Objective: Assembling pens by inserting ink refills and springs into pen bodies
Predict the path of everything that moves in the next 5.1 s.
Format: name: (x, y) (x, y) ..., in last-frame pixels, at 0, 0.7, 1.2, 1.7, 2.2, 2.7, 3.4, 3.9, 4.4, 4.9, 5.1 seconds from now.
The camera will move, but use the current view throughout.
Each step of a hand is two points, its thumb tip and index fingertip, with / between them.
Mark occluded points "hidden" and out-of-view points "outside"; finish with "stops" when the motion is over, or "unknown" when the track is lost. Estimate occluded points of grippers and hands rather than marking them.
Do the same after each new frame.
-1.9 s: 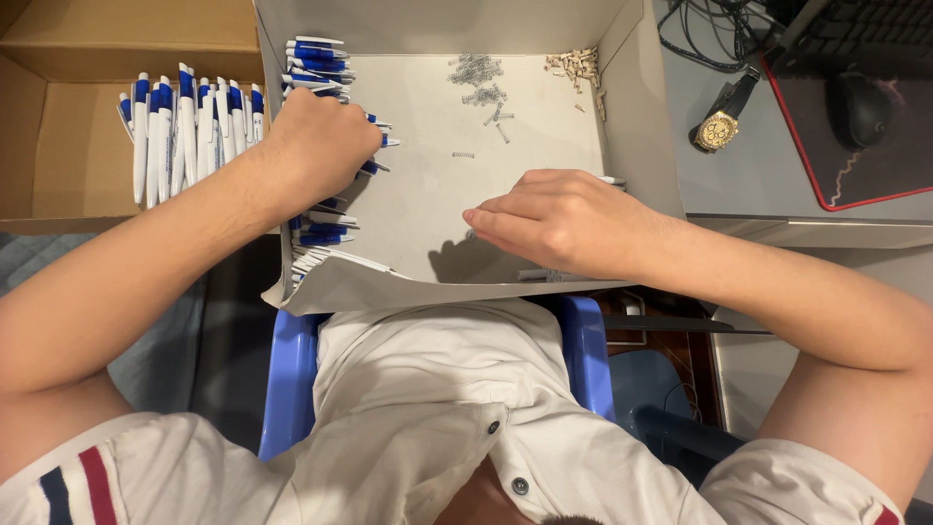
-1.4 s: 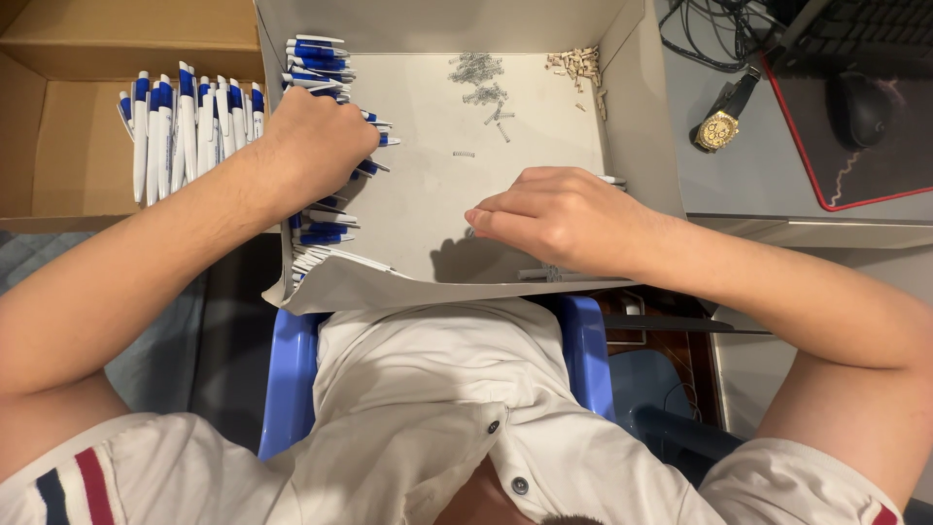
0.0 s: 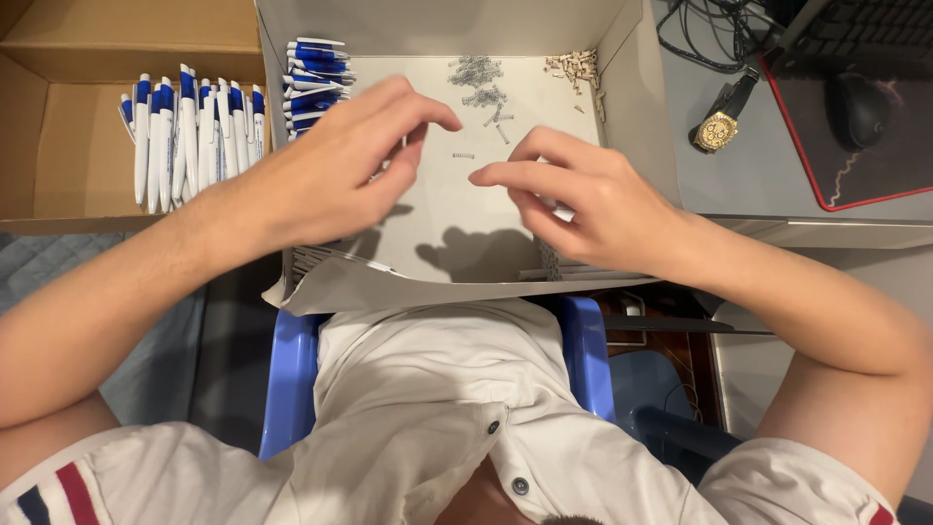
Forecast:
white pen barrel: hidden (457, 206) (477, 229) (482, 231) (487, 229) (495, 229) (500, 228) (500, 229) (502, 230) (507, 209) (506, 216)
left hand: (413, 148)/(453, 129) (452, 213)/(444, 200) (456, 244)/(484, 214) (463, 249)/(475, 222) (468, 246)/(479, 217) (470, 244)/(478, 222) (466, 237)/(464, 240) (465, 243)/(473, 237) (469, 234)/(459, 237) (430, 216)/(437, 199) (426, 223)/(436, 203)
right hand: (523, 187)/(479, 180) (513, 204)/(504, 204) (508, 215)/(496, 212) (506, 231)/(493, 224) (499, 231)/(491, 220) (494, 242)/(493, 216) (494, 241)/(480, 197) (489, 243)/(475, 199) (489, 250)/(475, 190) (560, 227)/(554, 193) (583, 225)/(583, 213)

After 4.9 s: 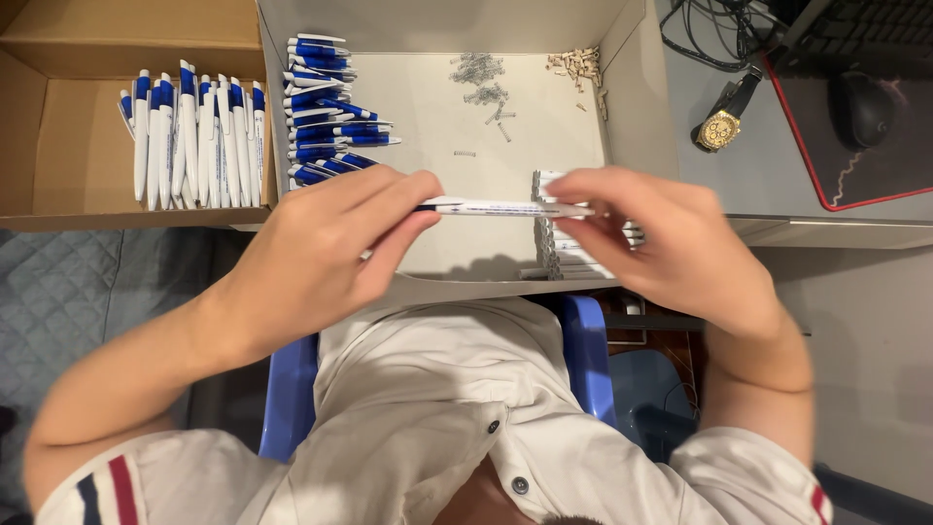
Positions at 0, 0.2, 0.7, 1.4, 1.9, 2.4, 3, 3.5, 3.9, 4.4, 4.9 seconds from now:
white pen barrel: (507, 209) (507, 215) (508, 227) (509, 226) (514, 229) (519, 233) (505, 215) (509, 221) (510, 224) (517, 231) (522, 243)
blue pen top with white clip: (424, 207) (418, 216) (418, 243) (427, 243) (435, 245) (438, 249) (410, 231) (413, 236) (418, 241) (428, 247) (435, 254)
left hand: (430, 215)/(437, 198) (426, 222)/(436, 203) (437, 248)/(440, 226) (447, 247)/(450, 222) (456, 249)/(458, 226) (461, 253)/(465, 230) (439, 225)/(449, 215) (445, 232)/(453, 221) (453, 242)/(456, 222) (463, 256)/(462, 225) (466, 260)/(470, 240)
right hand: (561, 226)/(555, 192) (584, 224)/(584, 212) (577, 214)/(575, 209) (590, 204)/(575, 222) (599, 202)/(592, 250) (607, 199)/(609, 271) (568, 223)/(584, 191) (577, 211)/(580, 206) (582, 212)/(581, 208) (595, 211)/(578, 218) (608, 220)/(615, 274)

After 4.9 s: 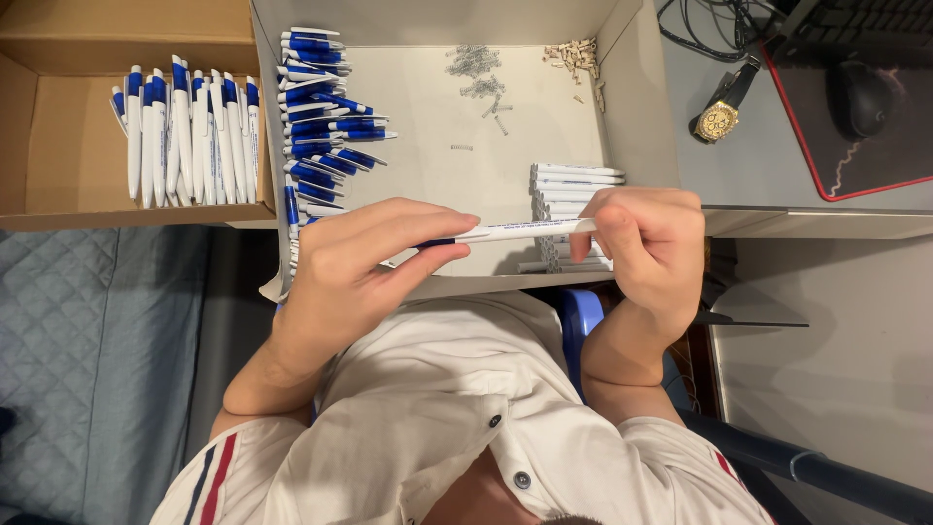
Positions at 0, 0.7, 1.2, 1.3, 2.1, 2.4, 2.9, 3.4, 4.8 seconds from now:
white pen barrel: (522, 230) (524, 208) (523, 209) (522, 210) (520, 218) (519, 225) (520, 229) (523, 212) (512, 224)
blue pen top with white clip: (434, 242) (434, 218) (439, 223) (437, 223) (432, 225) (435, 231) (435, 235) (438, 224) (428, 227)
left hand: (465, 248)/(469, 227) (444, 226)/(442, 202) (447, 226)/(437, 195) (446, 227)/(436, 197) (448, 233)/(437, 213) (452, 241)/(443, 218) (454, 240)/(446, 222) (449, 240)/(440, 211) (440, 226)/(436, 217)
right hand: (610, 205)/(617, 261) (587, 194)/(585, 198) (587, 193)/(598, 190) (583, 196)/(595, 193) (583, 206)/(580, 210) (604, 211)/(587, 238) (603, 219)/(588, 247) (582, 199)/(585, 195) (580, 217)/(573, 232)

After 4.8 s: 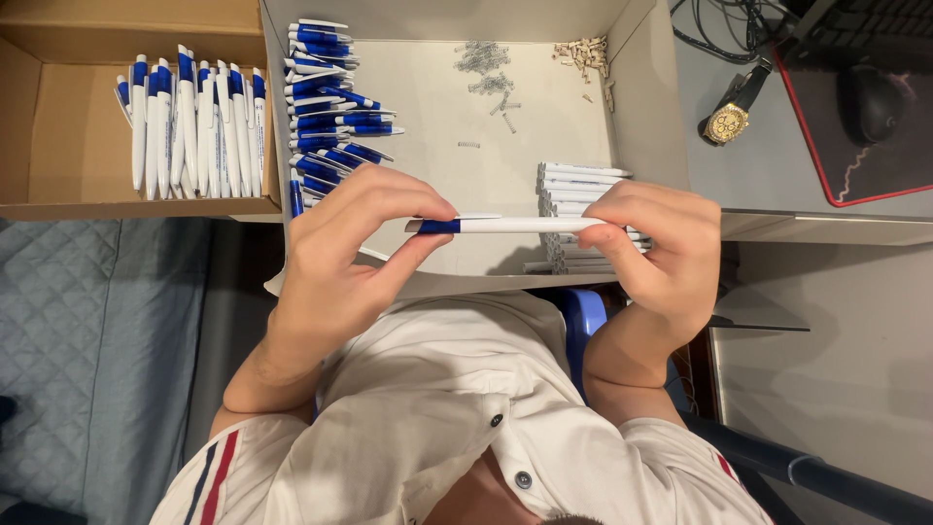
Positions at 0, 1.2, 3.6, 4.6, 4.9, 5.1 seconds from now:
white pen barrel: (522, 225) (129, 130) hidden hidden hidden hidden
left hand: (450, 225)/(446, 215) outside/(50, 109) outside unknown
right hand: (590, 218)/(582, 233) (590, 208)/(576, 203) (560, 222)/(570, 219) (572, 125)/(578, 128) (569, 122)/(572, 126) (552, 129)/(557, 136)

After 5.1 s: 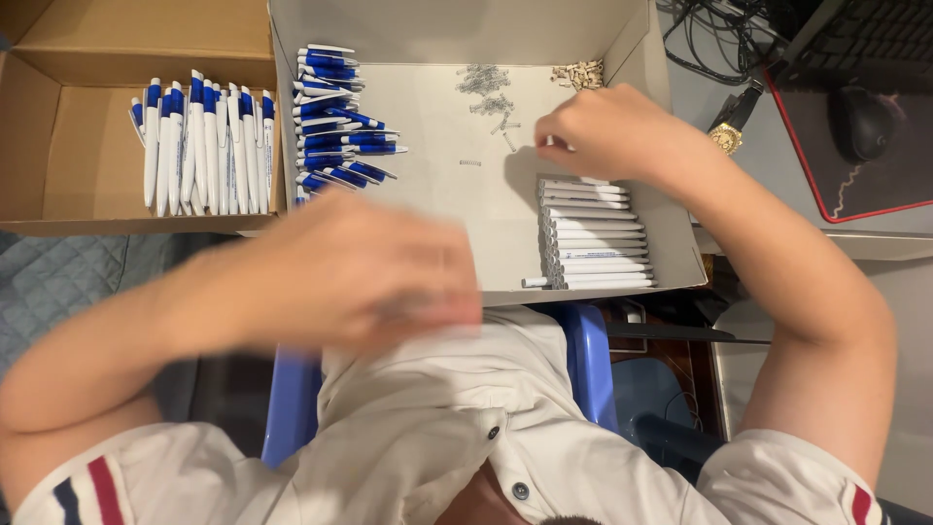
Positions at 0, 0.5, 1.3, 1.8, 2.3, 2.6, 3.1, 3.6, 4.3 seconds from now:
small metal spring: (471, 163) (471, 163) hidden hidden (505, 240) (506, 243) (504, 243) (494, 243) (480, 242)
thin white ink refill: hidden hidden hidden (456, 224) (492, 240) (494, 245) (495, 244) (484, 244) (469, 244)
left hand: (461, 327)/(455, 322) (384, 266)/(385, 256) (383, 267)/(379, 270) (450, 225)/(446, 222) (445, 224)/(470, 232) (453, 227)/(469, 235) (473, 240)/(477, 233) (477, 227)/(491, 236) (445, 231)/(428, 246)
right hand: (550, 147)/(555, 154) (487, 172)/(490, 152) (500, 166)/(499, 152) (520, 185)/(535, 195) (521, 242)/(512, 223) (520, 250)/(514, 233) (521, 248)/(517, 238) (510, 256)/(537, 249) (546, 185)/(562, 181)

